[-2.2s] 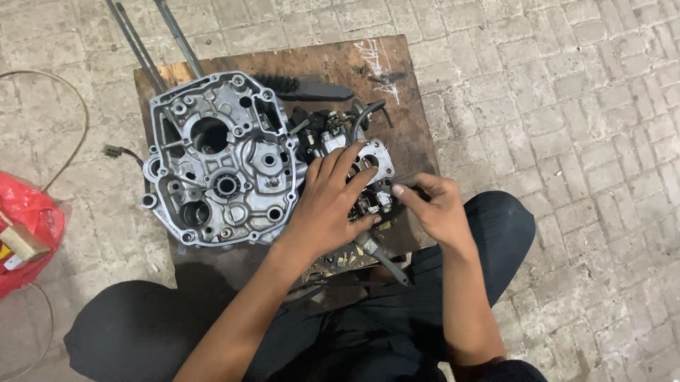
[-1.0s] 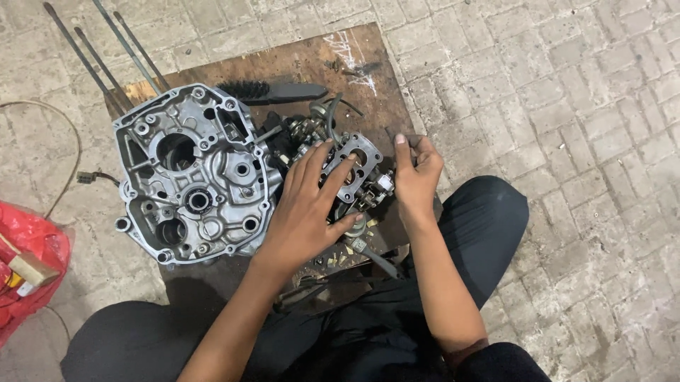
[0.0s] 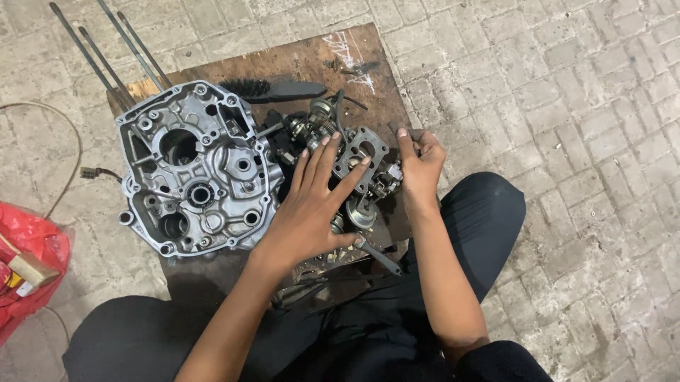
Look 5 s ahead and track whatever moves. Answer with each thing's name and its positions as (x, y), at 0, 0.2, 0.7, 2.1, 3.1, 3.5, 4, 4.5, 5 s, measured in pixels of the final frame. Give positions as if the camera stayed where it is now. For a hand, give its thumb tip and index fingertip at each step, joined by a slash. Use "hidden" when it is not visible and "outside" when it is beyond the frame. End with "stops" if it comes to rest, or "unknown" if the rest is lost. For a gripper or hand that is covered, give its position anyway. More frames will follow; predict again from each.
small dark piece of sandpaper: (404, 131) (405, 130) (405, 131) (380, 143) (391, 146) (393, 135) (355, 158) hidden hidden
left hand: (355, 239)/(367, 159) (349, 247)/(366, 158) (340, 236)/(363, 173) (308, 191)/(358, 172) (343, 218)/(342, 171) (344, 220)/(342, 173) (341, 205)/(330, 165) (172, 155)/(218, 103) (50, 82)/outside
right hand: (402, 133)/(399, 137) (402, 132)/(399, 137) (402, 132)/(398, 137) (385, 147)/(383, 157) (378, 152)/(383, 152) (387, 146)/(395, 137) (354, 167)/(356, 160) (262, 212)/(244, 130) (221, 102)/(213, 1)

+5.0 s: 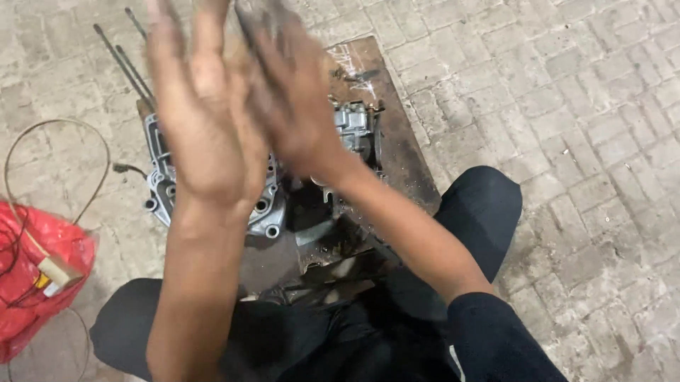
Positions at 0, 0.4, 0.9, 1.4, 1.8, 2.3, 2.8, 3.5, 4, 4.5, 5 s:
small dark piece of sandpaper: hidden hidden (304, 99) (335, 128) (352, 144) (378, 156) (365, 156) (352, 175) (368, 162) (356, 174) (359, 185)
left hand: (152, 42)/outside (199, 39)/outside (318, 125)/(310, 92) (329, 163)/(339, 145) (326, 149)/(324, 133) (363, 180)/(352, 180) (363, 178)/(357, 180) (351, 178)/(358, 172) (357, 173)/(356, 174) (361, 177)/(352, 139) (349, 193)/(356, 177)
right hand: (246, 86)/(244, 15) (243, 126)/(234, 20) (305, 125)/(296, 60) (388, 107)/(384, 89) (397, 125)/(395, 115) (365, 172)/(373, 162) (371, 157)/(369, 165) (371, 182)/(362, 172) (369, 171)/(369, 170) (365, 186)/(357, 184) (363, 190)/(363, 190)

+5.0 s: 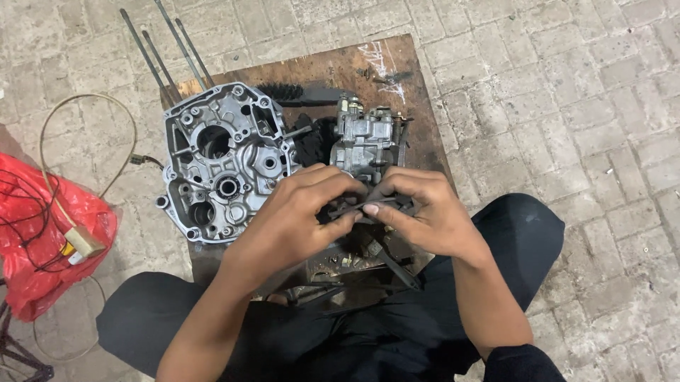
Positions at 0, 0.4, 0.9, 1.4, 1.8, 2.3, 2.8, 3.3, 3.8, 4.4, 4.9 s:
small dark piece of sandpaper: (367, 204) (366, 197) (367, 203) (370, 205) (366, 210) (370, 208) (366, 218) (369, 224) (373, 221) (385, 205) (390, 211)
left hand: (354, 214)/(363, 196) (352, 202)/(367, 192) (350, 211)/(359, 197) (358, 212)/(370, 201) (355, 220)/(367, 197) (354, 217)/(369, 191) (351, 219)/(367, 203) (353, 236)/(363, 213) (362, 229)/(370, 213) (367, 207)/(379, 193) (383, 209)/(386, 199)
right hand: (372, 208)/(372, 208) (375, 198)/(379, 216) (373, 210)/(374, 207) (371, 210)/(377, 208) (368, 215)/(370, 216) (367, 218)/(371, 211) (371, 224)/(371, 223) (387, 231)/(384, 229) (382, 232)/(386, 226) (395, 214)/(389, 204) (392, 222)/(398, 215)

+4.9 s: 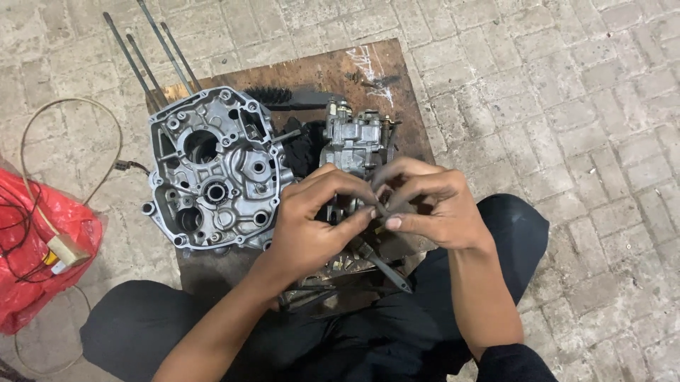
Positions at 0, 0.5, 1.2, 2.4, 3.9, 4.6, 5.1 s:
small dark piece of sandpaper: (381, 210) (375, 203) (378, 201) (409, 162) (406, 193) stops
left hand: (374, 209)/(377, 199) (369, 209)/(380, 198) (371, 205)/(374, 199) (343, 187)/(342, 187) (346, 188)/(337, 195) stops
right hand: (384, 221)/(390, 214) (375, 211)/(387, 204) (378, 217)/(381, 202) (399, 170)/(400, 164) (400, 200)/(396, 199) (400, 199)/(400, 197) (397, 203)/(396, 200)

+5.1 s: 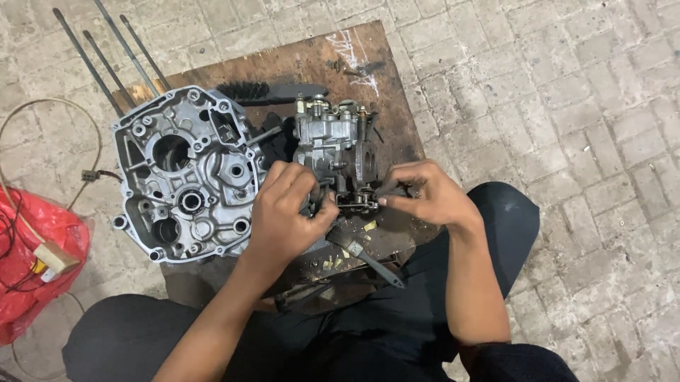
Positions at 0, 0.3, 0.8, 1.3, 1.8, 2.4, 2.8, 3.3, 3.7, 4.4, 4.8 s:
small dark piece of sandpaper: (391, 192) (391, 179) (396, 98) (386, 117) (378, 111) (384, 109) (384, 109) (380, 120) (384, 116) (380, 111) (387, 111)
left hand: (326, 192)/(314, 202) (326, 193)/(314, 202) (324, 193)/(312, 203) (346, 195)/(315, 202) (349, 196)/(318, 203) (347, 195)/(320, 202) stops
right hand: (383, 201)/(382, 199) (385, 188)/(381, 183) (384, 102)/(387, 102) (370, 109)/(384, 119) (369, 107)/(372, 105) (372, 104)/(374, 104) (384, 102)/(382, 104) (369, 114)/(377, 118) (375, 110)/(380, 114) (367, 110)/(374, 111) (385, 105)/(389, 103)

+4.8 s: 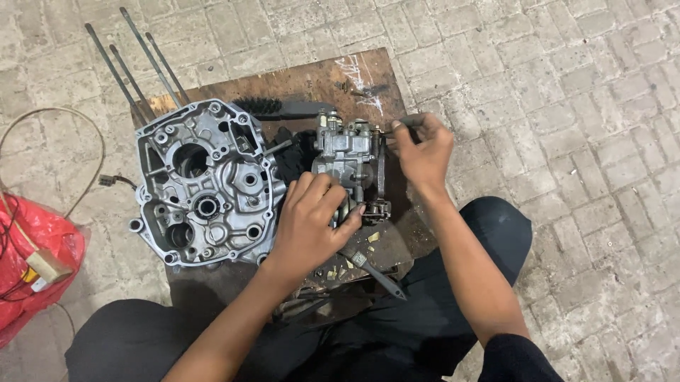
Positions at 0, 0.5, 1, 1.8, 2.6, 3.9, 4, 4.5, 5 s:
metal carburetor: (348, 171) (350, 171) (351, 169) (352, 171) (350, 171) (337, 174) stops
small dark piece of sandpaper: (399, 129) (403, 145) (399, 151) (405, 147) (399, 169) (377, 178) (376, 175) (380, 159) (374, 184)
left hand: (363, 205)/(340, 209) (360, 204)/(342, 209) (361, 204)/(342, 209) (364, 204)/(341, 210) (361, 206)/(342, 209) (350, 228)/(340, 187) stops
right hand: (397, 124)/(401, 122) (390, 151)/(394, 139) (390, 151)/(387, 148) (396, 152)/(396, 147) (388, 169)/(390, 165) (368, 174)/(369, 176) (368, 172)/(369, 170) (374, 157)/(375, 165) (368, 177)/(365, 183)

